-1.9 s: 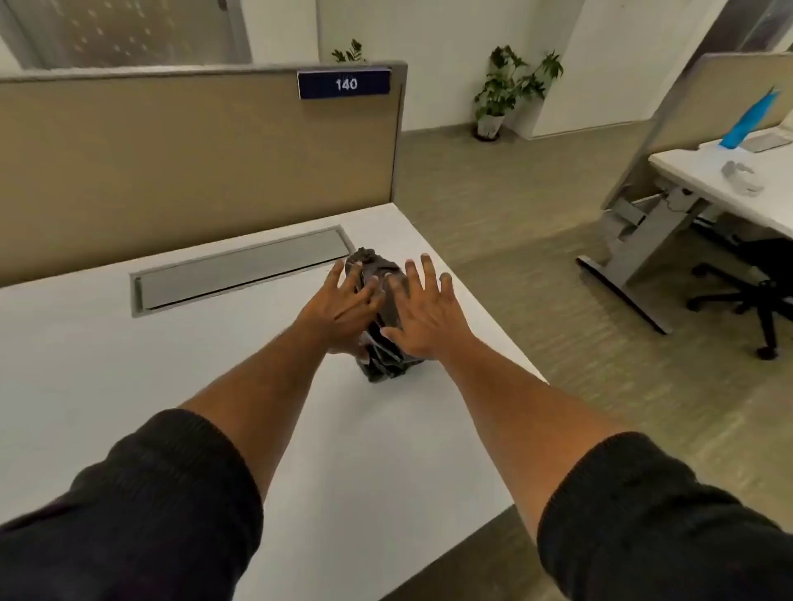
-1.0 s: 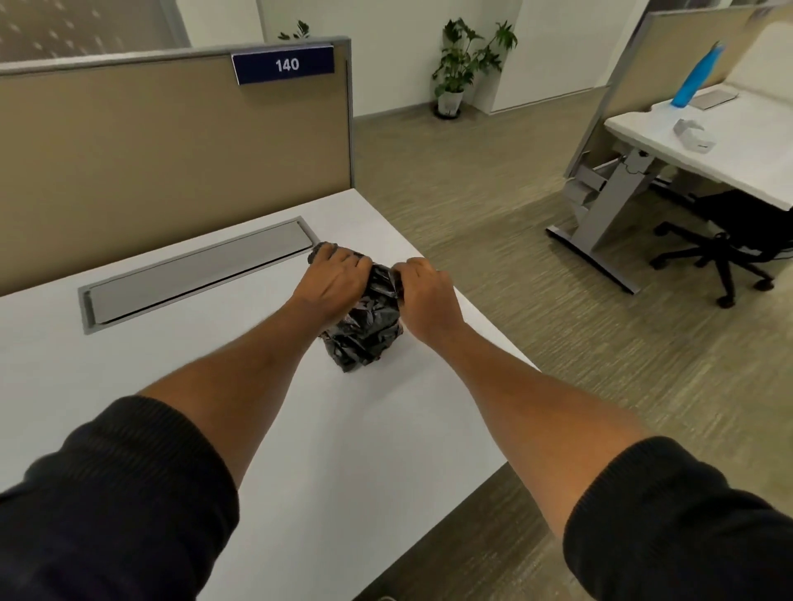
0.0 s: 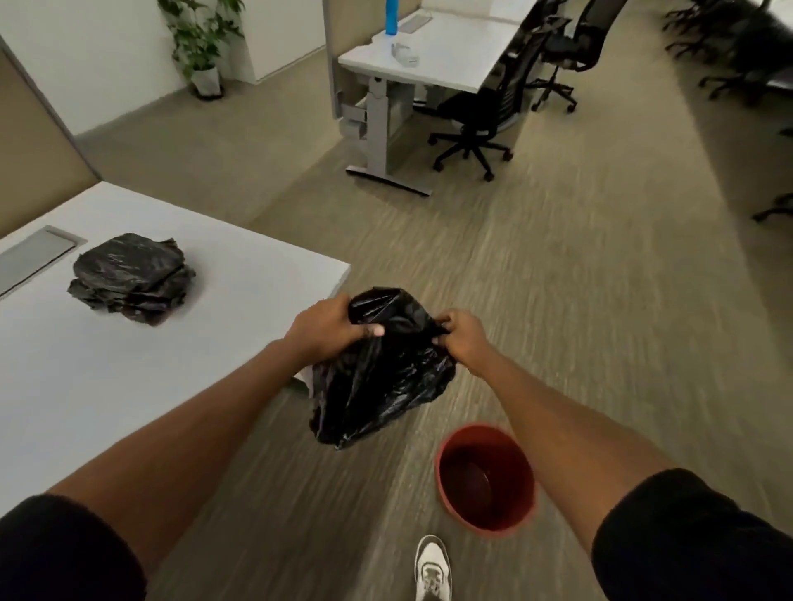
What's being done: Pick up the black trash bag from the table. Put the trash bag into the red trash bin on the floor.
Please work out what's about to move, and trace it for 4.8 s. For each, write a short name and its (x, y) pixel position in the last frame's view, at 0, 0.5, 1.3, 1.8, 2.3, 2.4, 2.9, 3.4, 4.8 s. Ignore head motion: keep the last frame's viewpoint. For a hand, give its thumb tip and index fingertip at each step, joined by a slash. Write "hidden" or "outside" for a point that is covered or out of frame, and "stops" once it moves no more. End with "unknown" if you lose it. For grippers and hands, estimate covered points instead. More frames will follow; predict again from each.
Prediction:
black trash bag: (378, 368) (442, 378) (466, 424) (447, 398) (438, 405) (434, 415) (433, 440) (435, 447) (487, 473)
left hand: (386, 325)/(358, 314) (421, 349)/(439, 365) (383, 368)/(394, 362) (369, 375)/(393, 361) (481, 423)/(483, 427) (482, 431)/(484, 433) (485, 477)/(491, 474) (419, 373)/(385, 387) (475, 413)/(466, 420)
right hand: (435, 345)/(434, 332) (438, 412)/(444, 395) (492, 378)/(497, 392) (515, 395)/(523, 402) (427, 369)/(436, 381) (447, 366)/(438, 395) (437, 410)/(437, 408) (474, 414)/(474, 409) (530, 448)/(533, 458)

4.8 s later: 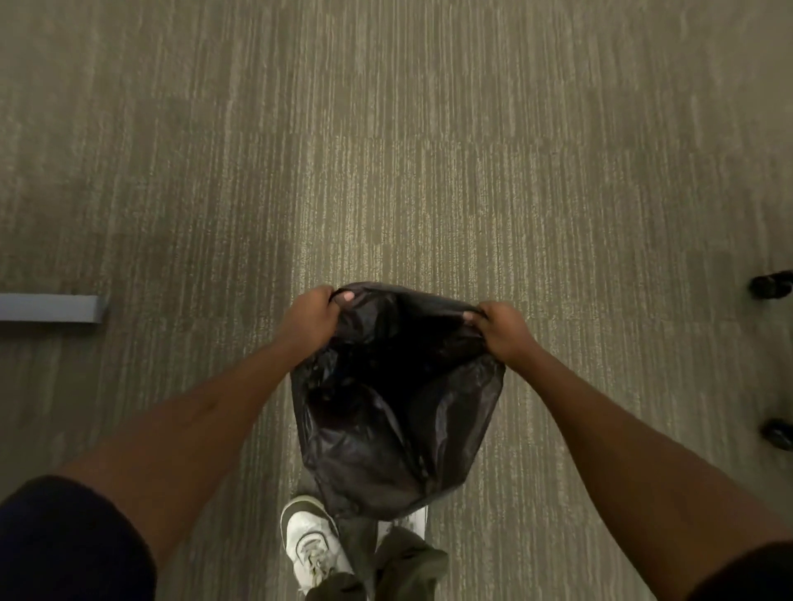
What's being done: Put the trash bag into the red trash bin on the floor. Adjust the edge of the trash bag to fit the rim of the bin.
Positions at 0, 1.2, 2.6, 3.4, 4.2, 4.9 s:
left hand: (346, 291)/(335, 309) (320, 353)/(266, 364) (301, 444)/(307, 439) (323, 478)/(323, 451) (303, 356)/(311, 362) (301, 324)/(319, 347)
right hand: (465, 316)/(474, 331) (473, 370)/(490, 387) (494, 435)/(459, 448) (443, 488)/(439, 473) (483, 387)/(479, 388) (462, 382)/(452, 370)

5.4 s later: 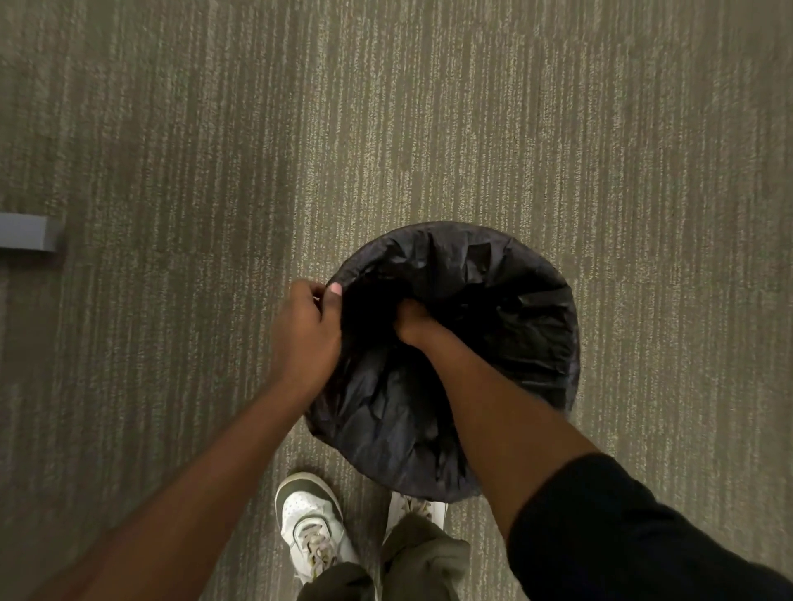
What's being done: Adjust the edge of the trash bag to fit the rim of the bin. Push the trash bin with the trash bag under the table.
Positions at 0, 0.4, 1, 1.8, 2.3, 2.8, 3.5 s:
black trash bag: (444, 359) (444, 359) (441, 362) (432, 363) (431, 367) (257, 365) outside
red round trash bin: (444, 362) (442, 362) (445, 367) (433, 367) (434, 365) (270, 364) outside
left hand: (330, 282)/(327, 295) (333, 288)/(321, 292) (343, 300)/(328, 313) (306, 319)/(301, 334) (320, 383)/(301, 373) (149, 434)/(125, 436) outside
right hand: (392, 314)/(392, 304) (403, 317)/(405, 316) (440, 315)/(444, 309) (526, 315)/(527, 300) (536, 349)/(544, 324) (357, 285)/(371, 266) outside

